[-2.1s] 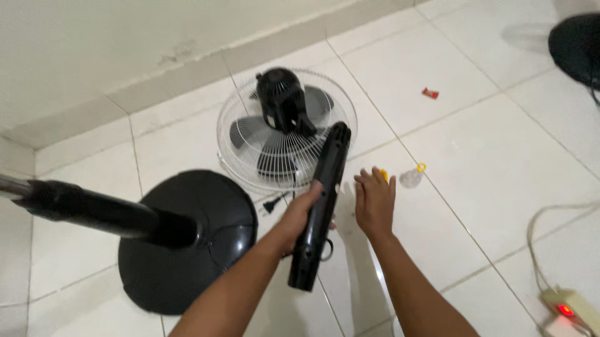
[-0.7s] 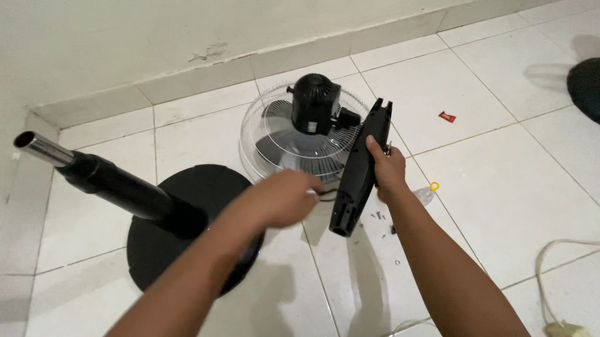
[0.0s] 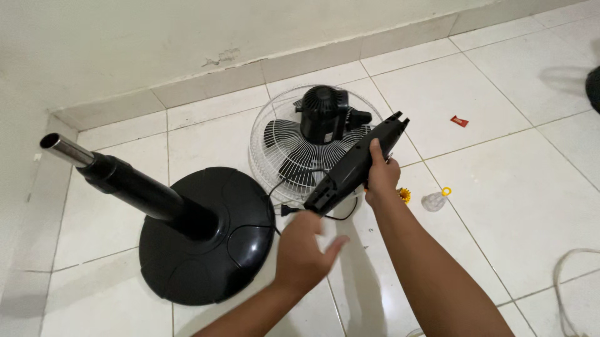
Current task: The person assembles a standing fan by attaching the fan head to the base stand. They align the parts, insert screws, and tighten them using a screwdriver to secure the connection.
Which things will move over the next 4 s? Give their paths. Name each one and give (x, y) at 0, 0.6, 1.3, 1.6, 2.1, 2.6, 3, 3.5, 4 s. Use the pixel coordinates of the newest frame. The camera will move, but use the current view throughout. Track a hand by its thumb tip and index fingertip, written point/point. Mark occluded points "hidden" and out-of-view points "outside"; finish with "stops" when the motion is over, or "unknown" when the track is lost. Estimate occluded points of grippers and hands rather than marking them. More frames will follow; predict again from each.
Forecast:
black fan control housing: (356, 165) (351, 167) (357, 172) (361, 172) (360, 170) (358, 180) (357, 178) (358, 172) (360, 173)
orange and black screwdriver: hidden hidden (370, 200) (369, 195) (363, 207) (363, 206) (363, 204) (370, 217) hidden
left hand: (347, 240)/(320, 232) (313, 199)/(314, 198) (327, 207)/(335, 199) (333, 219)/(336, 200) (330, 220)/(336, 201) (331, 227)/(337, 210) stops
right hand: (375, 141)/(371, 155) (377, 147)/(378, 154) (373, 201)/(370, 195) (372, 199)/(371, 195) (367, 209)/(364, 204) (354, 210)/(370, 203) (358, 214)/(362, 204) (365, 225)/(363, 218) (355, 213)/(361, 211)

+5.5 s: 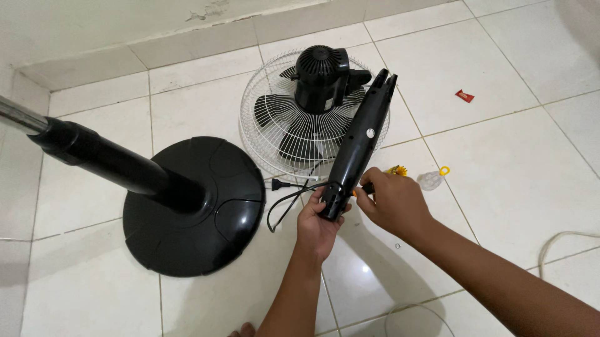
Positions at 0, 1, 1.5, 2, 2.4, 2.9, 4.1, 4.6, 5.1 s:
right hand: (356, 192)/(367, 186) (357, 181)/(364, 174) (361, 181)/(367, 178) (356, 179)/(361, 173) (358, 187)/(360, 178) (362, 183)/(361, 173) (360, 179)/(368, 171) (361, 180)/(370, 175) (363, 181)/(366, 171)

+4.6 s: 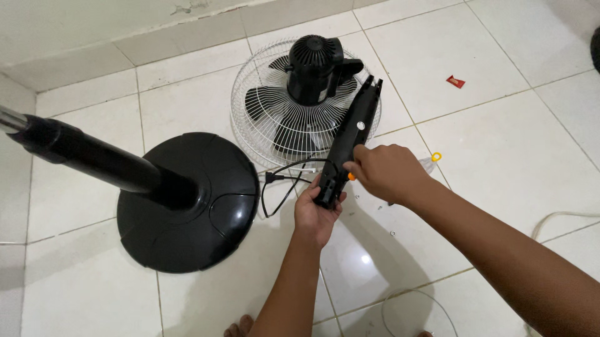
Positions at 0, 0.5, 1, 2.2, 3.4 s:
black fan control housing: (349, 141) (349, 140) (351, 142) (350, 140) (362, 140)
left hand: (317, 190)/(324, 172) (318, 189)/(326, 171) (318, 191)/(323, 173) (319, 189)/(326, 170) (365, 191)/(349, 164)
right hand: (353, 168)/(362, 163) (354, 168)/(357, 158) (357, 175)/(353, 165) (354, 175)/(354, 160) (362, 175)/(350, 171)

